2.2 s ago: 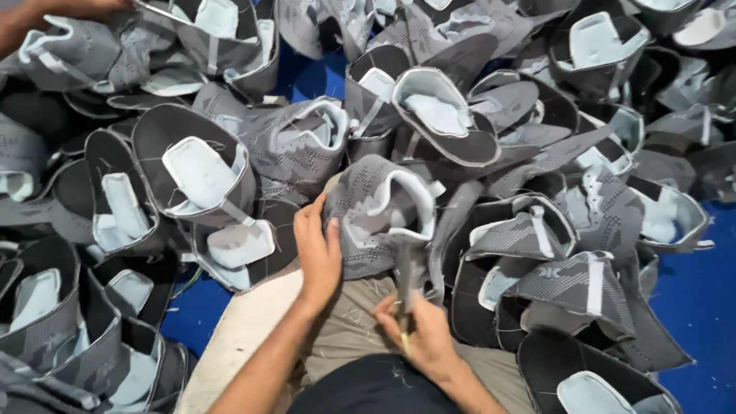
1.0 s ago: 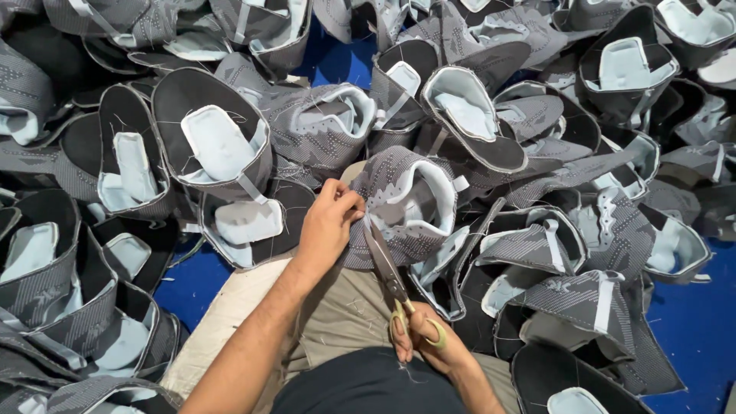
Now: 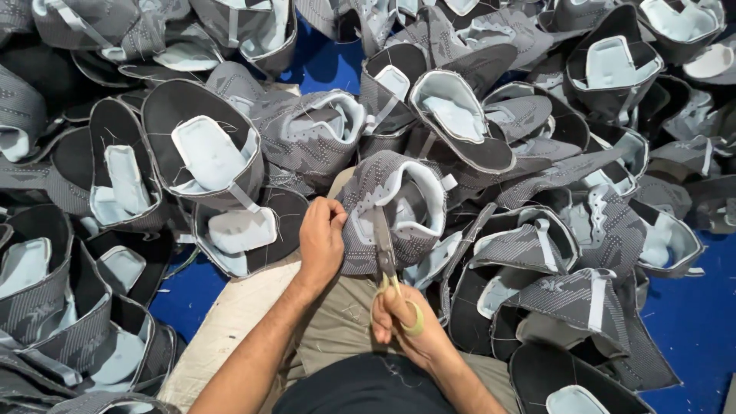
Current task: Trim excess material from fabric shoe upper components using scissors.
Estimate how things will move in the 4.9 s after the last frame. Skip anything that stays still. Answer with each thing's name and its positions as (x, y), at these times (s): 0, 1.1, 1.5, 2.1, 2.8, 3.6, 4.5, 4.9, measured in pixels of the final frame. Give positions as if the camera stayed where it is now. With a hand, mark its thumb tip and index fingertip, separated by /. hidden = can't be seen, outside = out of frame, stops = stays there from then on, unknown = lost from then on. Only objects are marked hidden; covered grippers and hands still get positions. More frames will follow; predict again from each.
scissors with yellow handles: (388, 267) (408, 298) (405, 296) (388, 285) (378, 276) (401, 283) (395, 263) (403, 277)
grey fabric shoe upper: (391, 212) (374, 202) (371, 201) (371, 204) (373, 206) (372, 203) (375, 210) (371, 220)
left hand: (341, 214)/(337, 214) (366, 264)/(363, 257) (362, 228)/(361, 223) (331, 211)/(333, 200) (325, 208)/(325, 208) (375, 194)/(371, 191) (367, 204)/(367, 203) (368, 209)/(364, 208)
right hand: (392, 295)/(383, 318) (393, 333)/(397, 331) (427, 329)/(399, 345) (410, 305)/(396, 332) (399, 292)/(392, 323) (407, 313)/(398, 334) (392, 292)/(390, 307) (425, 304)/(403, 325)

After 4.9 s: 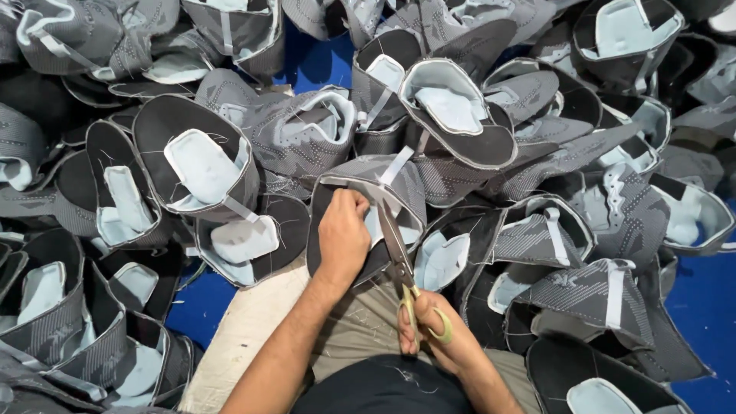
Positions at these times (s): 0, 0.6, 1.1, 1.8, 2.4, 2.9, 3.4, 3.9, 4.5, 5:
scissors with yellow handles: (404, 274) (397, 267) (400, 285) (400, 276) (400, 271) (400, 276) (425, 276) (416, 283) (440, 327) (431, 329)
grey fabric shoe upper: (368, 216) (369, 216) (367, 217) (365, 215) (368, 216) (370, 216) (373, 189) (361, 206) (363, 203) (365, 200)
left hand: (364, 205)/(360, 205) (366, 207)/(362, 206) (358, 207)/(353, 205) (362, 210)/(360, 196) (368, 203)/(361, 200) (332, 194)/(330, 186) (347, 184)/(340, 163) (326, 268)/(333, 245) (369, 265)/(359, 247) (374, 253)/(367, 245)
right hand: (426, 300)/(407, 322) (413, 291)/(403, 317) (433, 307)/(408, 332) (416, 303)/(406, 330) (428, 289)/(405, 314) (419, 307)/(406, 324) (429, 315)/(414, 321) (411, 311)/(408, 325) (478, 353)/(443, 373) (487, 351)/(435, 371)

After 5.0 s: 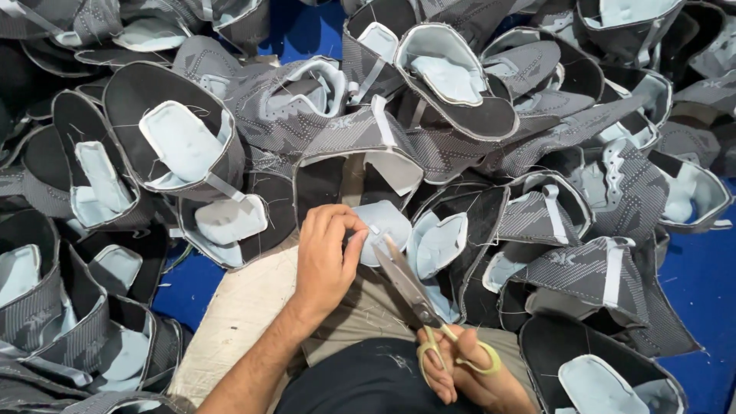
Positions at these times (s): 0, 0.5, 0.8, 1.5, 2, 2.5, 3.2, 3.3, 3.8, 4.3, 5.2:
scissors with yellow handles: (424, 313) (429, 306) (415, 304) (415, 289) (442, 298) (437, 317) (438, 312) (442, 313) (450, 311) (427, 284) (408, 276)
grey fabric shoe upper: (357, 182) (355, 181) (354, 182) (353, 187) (346, 177) (343, 159) (373, 199) (369, 203) (369, 201) (391, 209) (398, 209)
left hand: (366, 236)/(358, 229) (361, 227)/(354, 214) (357, 222)/(353, 219) (279, 193)/(274, 189) (373, 196)/(365, 175) (340, 176)/(380, 170) (364, 229)/(390, 207) (373, 241)/(389, 210) (381, 246)/(387, 233) (340, 183)/(312, 154) (378, 210)/(363, 186)
right hand: (481, 335)/(428, 355) (481, 328)/(433, 351) (465, 317)/(423, 348) (444, 309)/(421, 338) (455, 339)/(434, 347) (476, 360)/(426, 350) (491, 367)/(419, 337) (483, 371)/(424, 342) (479, 353)/(439, 352) (435, 316)/(426, 333) (408, 304)/(411, 327)

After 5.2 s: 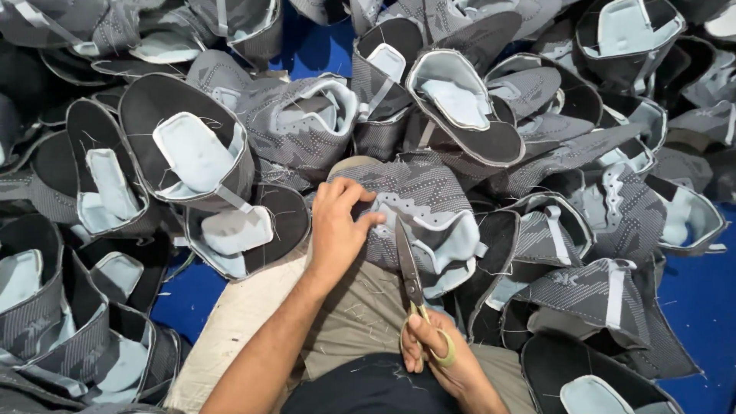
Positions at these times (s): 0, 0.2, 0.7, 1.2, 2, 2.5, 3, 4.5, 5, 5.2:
scissors with yellow handles: (413, 287) (409, 294) (411, 291) (421, 300) (429, 294) (432, 292) (430, 292) (380, 267) (444, 264) (415, 279)
grey fabric shoe upper: (405, 221) (404, 224) (405, 222) (406, 222) (366, 188) (360, 195) hidden hidden hidden hidden
grey fabric shoe upper: (463, 106) (463, 106) (463, 106) (463, 106) (463, 106) (463, 106) (463, 106) (310, 146) (368, 192) (383, 187)
grey fabric shoe upper: (454, 161) (454, 161) (454, 161) (454, 161) (454, 161) (454, 161) (454, 161) (418, 138) (473, 120) (473, 120)
left hand: (385, 221)/(371, 198) (376, 209)/(370, 204) (318, 195)/(319, 197) (369, 200)/(343, 178) (358, 245)/(348, 228) (341, 200)/(309, 178) (286, 149)/(334, 140) (296, 211)/(292, 198) (307, 212)/(315, 185) (330, 201)/(324, 177)
right hand: (413, 315)/(415, 339) (411, 320)/(413, 345) (441, 320)/(415, 338) (437, 332)/(425, 347) (414, 330)/(414, 330) (414, 324)/(414, 326) (413, 318)/(412, 323) (398, 299)/(364, 293) (421, 285)/(417, 302) (403, 306)/(406, 318)

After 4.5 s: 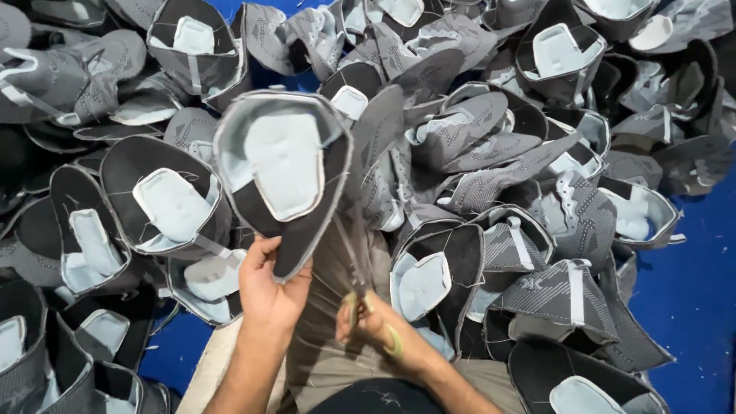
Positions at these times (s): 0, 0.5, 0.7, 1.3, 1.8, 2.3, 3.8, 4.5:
scissors with yellow handles: (360, 284) (423, 275) (399, 293) (412, 292) (383, 297) (374, 286) (385, 263) (405, 275)
grey fabric shoe upper: (283, 178) (342, 215) (358, 209) (362, 210) (361, 209) (361, 210) (354, 220) (360, 220)
grey fabric shoe upper: (379, 161) (430, 139) stops
left hand: (278, 241)/(272, 229) (289, 240)/(294, 214) (311, 228)/(303, 205) (368, 249)/(361, 229) (334, 221)/(332, 223) (324, 225)/(324, 229) (359, 207)/(354, 207) (354, 218)/(350, 215)
right hand: (378, 313)/(349, 312) (403, 297)/(402, 315) (391, 321)/(395, 333) (409, 317)/(410, 339) (418, 313)/(390, 341) (401, 298)/(383, 326) (400, 284)/(389, 310) (416, 296)/(404, 320)

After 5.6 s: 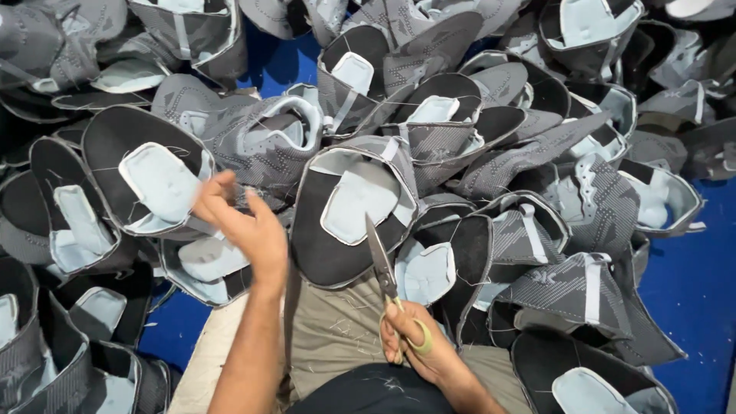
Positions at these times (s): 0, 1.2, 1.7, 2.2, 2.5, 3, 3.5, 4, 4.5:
scissors with yellow handles: (386, 283) (387, 279) (403, 302) (413, 312) (417, 337) (399, 318) (406, 343) (410, 334) (448, 319)
left hand: (257, 189)/(244, 181) (349, 209)/(331, 181) (318, 255)/(322, 252) (331, 281)/(333, 243) (347, 275)/(344, 250) (344, 263)/(338, 260) (335, 274)/(334, 268) (326, 267)/(327, 263) (308, 217)/(280, 189)
right hand: (393, 304)/(393, 329) (389, 304)/(391, 326) (403, 329)/(403, 340) (437, 333)/(417, 357) (467, 338)/(435, 388) (438, 330)/(416, 371) (451, 354)/(416, 390) (434, 357)/(414, 380) (466, 366)/(424, 362)

